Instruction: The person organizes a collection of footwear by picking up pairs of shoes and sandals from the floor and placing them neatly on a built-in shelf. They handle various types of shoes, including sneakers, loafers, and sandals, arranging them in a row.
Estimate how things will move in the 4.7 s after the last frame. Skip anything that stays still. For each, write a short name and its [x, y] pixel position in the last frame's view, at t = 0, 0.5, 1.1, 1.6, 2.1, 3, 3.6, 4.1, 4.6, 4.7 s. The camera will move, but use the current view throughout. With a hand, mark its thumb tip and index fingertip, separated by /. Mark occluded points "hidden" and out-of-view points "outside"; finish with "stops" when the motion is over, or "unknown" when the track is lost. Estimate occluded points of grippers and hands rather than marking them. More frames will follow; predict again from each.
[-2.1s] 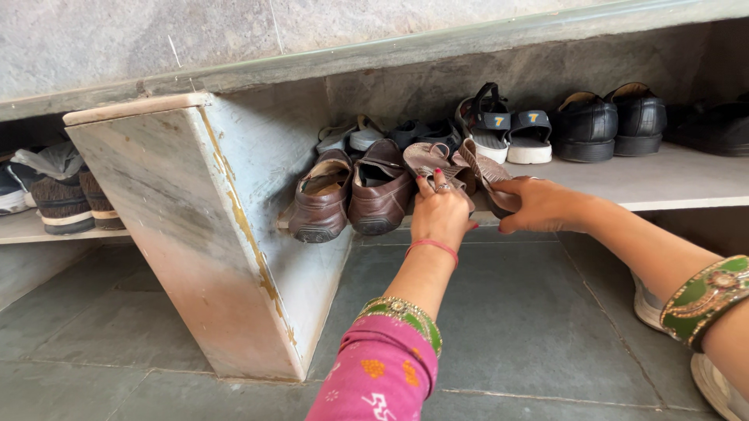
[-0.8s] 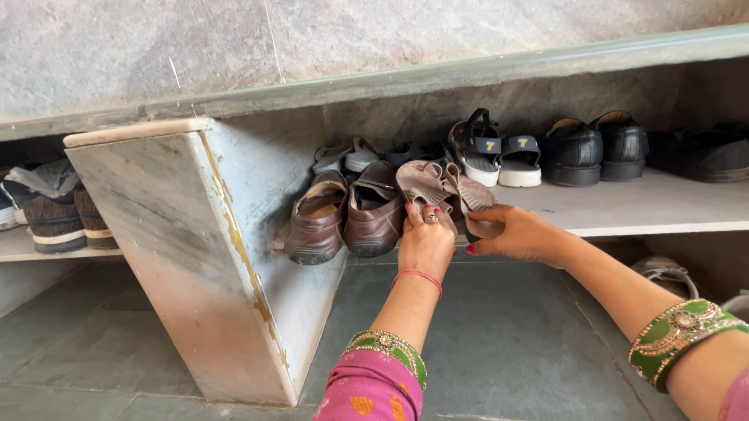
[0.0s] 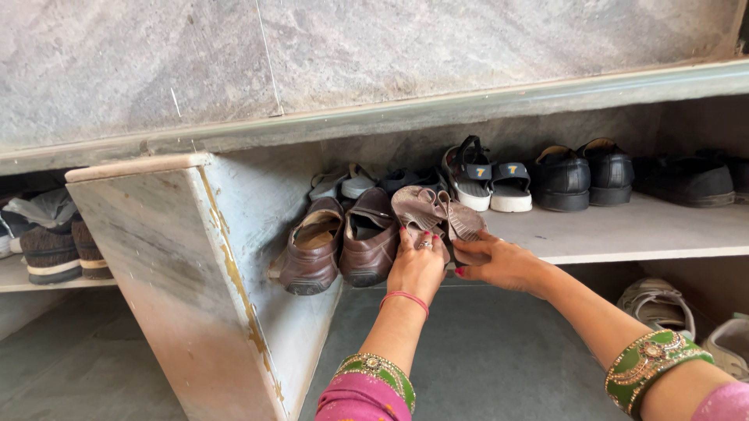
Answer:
pinkish-brown cross-strap slipper: [418, 213] [420, 215] [431, 216] [429, 224] [428, 218] [423, 220] [424, 220] [422, 220] [415, 230] [415, 230]
pinkish-brown cross-strap slipper: [463, 225] [466, 227] [483, 220] [478, 230] [475, 225] [470, 227] stops
left hand: [438, 267]/[433, 236] [432, 261]/[435, 238] [460, 259]/[451, 228] [438, 261]/[440, 240] [434, 261]/[429, 254] [445, 263]/[432, 254] [449, 264]/[440, 266] [444, 256]/[441, 261] [536, 283]/[529, 273] [571, 297]/[565, 291]
right hand: [460, 275]/[457, 242] [468, 278]/[460, 245] [498, 242]/[495, 226] [483, 267]/[485, 250] [479, 251]/[484, 243] [469, 265]/[470, 254] [470, 271]/[470, 261] [474, 272]/[468, 259] [554, 307]/[551, 282] [588, 319]/[584, 300]

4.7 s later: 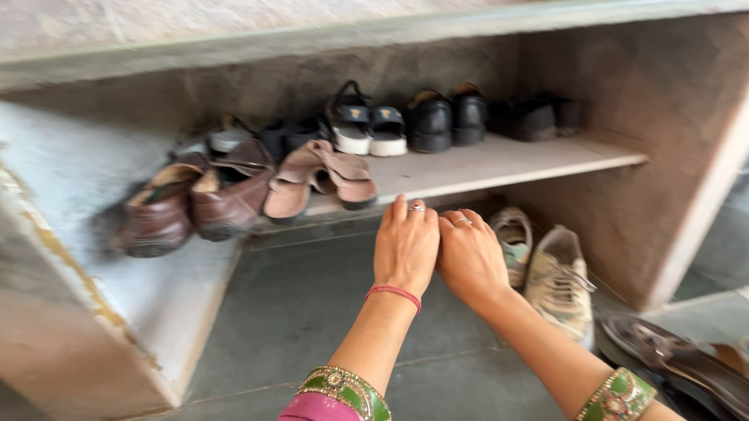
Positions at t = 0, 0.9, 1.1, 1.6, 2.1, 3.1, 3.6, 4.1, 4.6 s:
brown studded thong sandal: [669, 358] [669, 358] [669, 358] outside [722, 342] [739, 352] [733, 345] [744, 348] outside
left hand: [427, 222]/[424, 219] [646, 315]/[646, 316] [669, 327]/[667, 328] [682, 355]/[681, 353] [681, 363]/[677, 366] [664, 360]/[670, 356] [696, 379]/[694, 372] outside outside
right hand: [441, 240]/[439, 224] [670, 318]/[669, 311] [695, 329]/[689, 321] [721, 365]/[728, 348] [699, 367]/[697, 353] [688, 380]/[682, 363] outside outside outside

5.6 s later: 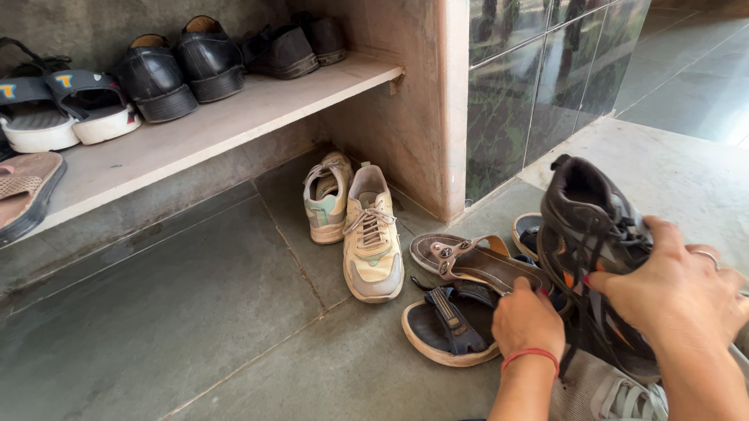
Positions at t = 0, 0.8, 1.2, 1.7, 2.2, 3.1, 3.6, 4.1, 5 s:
black and orange sports shoe: [603, 251] [484, 283] [488, 291] [462, 294] [386, 283] [339, 290] [331, 325] [321, 310] [318, 314]
black and orange sports shoe: [556, 260] [556, 260] [580, 284] [549, 284] [457, 301] [403, 329] [388, 326] [385, 302] [306, 296]
brown studded thong sandal: [480, 264] [341, 260] stops
left hand: [540, 294]/[532, 299] [496, 245]/[444, 251] [519, 264]/[443, 256] [461, 250]/[436, 284] [404, 280]/[366, 278] [314, 312]/[320, 272] [312, 315]/[338, 299] [373, 300]/[374, 286] [348, 318]/[349, 296]
right hand: [587, 281]/[658, 221] [548, 266]/[607, 239] [567, 300]/[653, 261] [541, 292]/[602, 276] [465, 297]/[506, 274] [375, 305]/[381, 253] [402, 305]/[379, 264] [421, 319]/[443, 268] [372, 297]/[377, 254]

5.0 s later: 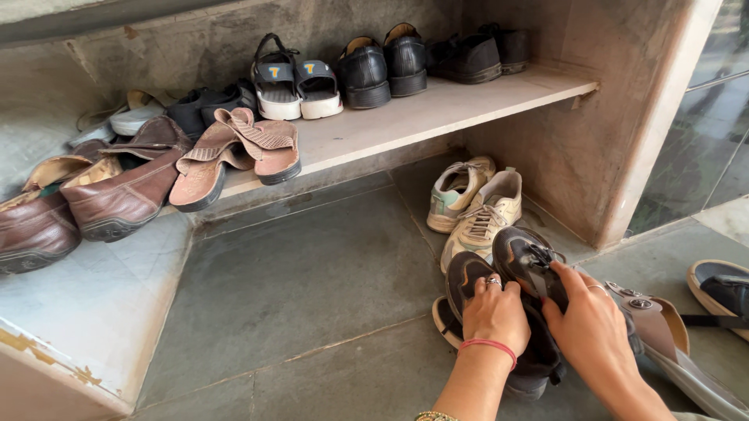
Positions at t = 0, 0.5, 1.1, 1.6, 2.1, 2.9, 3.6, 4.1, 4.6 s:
black and orange sports shoe: [486, 302] [484, 299] [487, 303] [486, 299] [481, 304] [431, 312] [347, 349] [349, 343] [357, 341]
black and orange sports shoe: [548, 278] [544, 283] [546, 282] [563, 287] [541, 294] [484, 290] [400, 332] [406, 333] [407, 334]
left hand: [512, 313]/[512, 293] [521, 305]/[520, 294] [537, 321]/[533, 312] [518, 318]/[511, 307] [487, 329]/[471, 299] [424, 334]/[414, 301] [335, 377]/[330, 340] [363, 365]/[340, 341] [372, 366]/[359, 332]
right hand: [547, 299]/[559, 259] [560, 312]/[589, 281] [561, 344]/[580, 327] [566, 387]/[553, 342] [560, 333]/[572, 297] [478, 344]/[502, 328] [400, 387]/[416, 361] [407, 383]/[425, 360] [420, 387]/[414, 354]

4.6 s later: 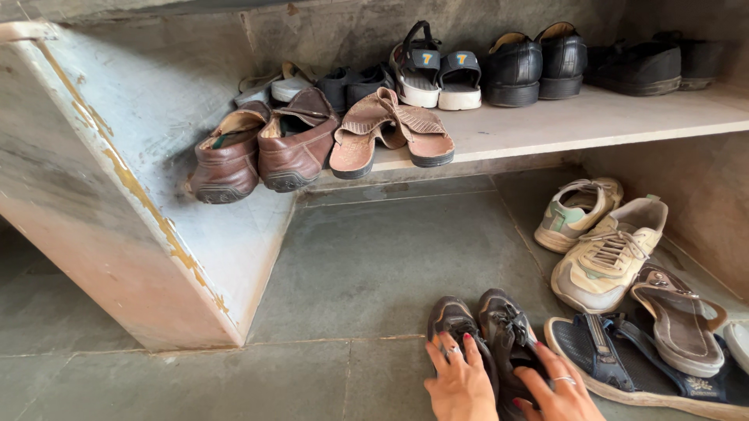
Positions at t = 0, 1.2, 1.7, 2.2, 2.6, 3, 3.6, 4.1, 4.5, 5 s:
black and orange sports shoe: [459, 339] [458, 338] [480, 311] [525, 254] [529, 189] [509, 130] [497, 121] [477, 121] stops
black and orange sports shoe: [511, 345] [513, 336] [545, 313] [620, 262] [624, 211] [599, 141] [574, 125] [559, 118] [553, 118] [549, 113]
left hand: [472, 368]/[461, 330] [477, 383]/[471, 371] [505, 342]/[500, 350] [586, 307]/[579, 300] [587, 242]/[584, 228] [556, 160]/[552, 146] [532, 129]/[531, 115] [515, 122]/[510, 83] [524, 134]/[508, 73] [519, 134]/[505, 70]
right hand: [519, 404]/[520, 368] [524, 405]/[524, 372] [550, 376]/[561, 363] [649, 355]/[668, 321] [648, 290]/[664, 244] [609, 198]/[631, 162] [588, 153]/[598, 124] [569, 131]/[577, 92] [556, 134]/[597, 103] [537, 136]/[582, 120]

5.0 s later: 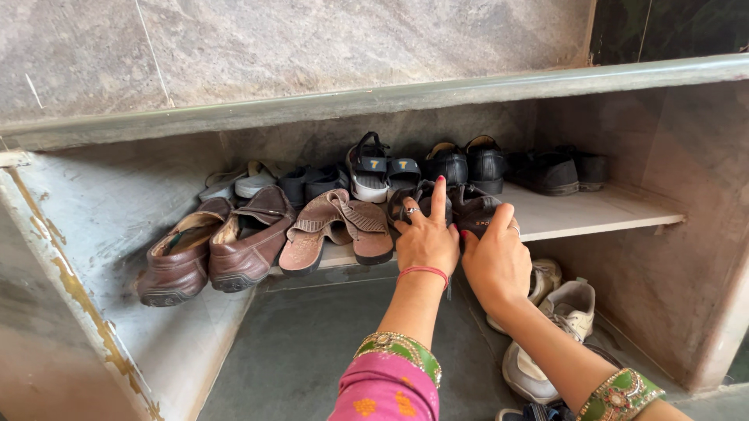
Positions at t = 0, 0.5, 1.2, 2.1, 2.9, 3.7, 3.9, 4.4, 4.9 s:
brown studded thong sandal: [613, 400] [613, 400] [613, 400] [613, 400] [633, 384] [628, 383] [627, 382] [632, 381] [637, 377]
grey-soled studded thong sandal: outside outside outside outside outside outside outside [705, 418] outside
left hand: [453, 228]/[437, 178] [451, 234]/[435, 179] [450, 253]/[434, 180] [581, 303]/[574, 270] outside/[636, 416] outside/[623, 395] outside/[624, 396] outside/[630, 402] [646, 412]/[617, 370]
right hand: [466, 232]/[500, 221] [460, 231]/[508, 201] [475, 241]/[510, 203] [593, 341]/[591, 309] outside outside outside [690, 409]/[702, 389] [649, 394]/[635, 363]

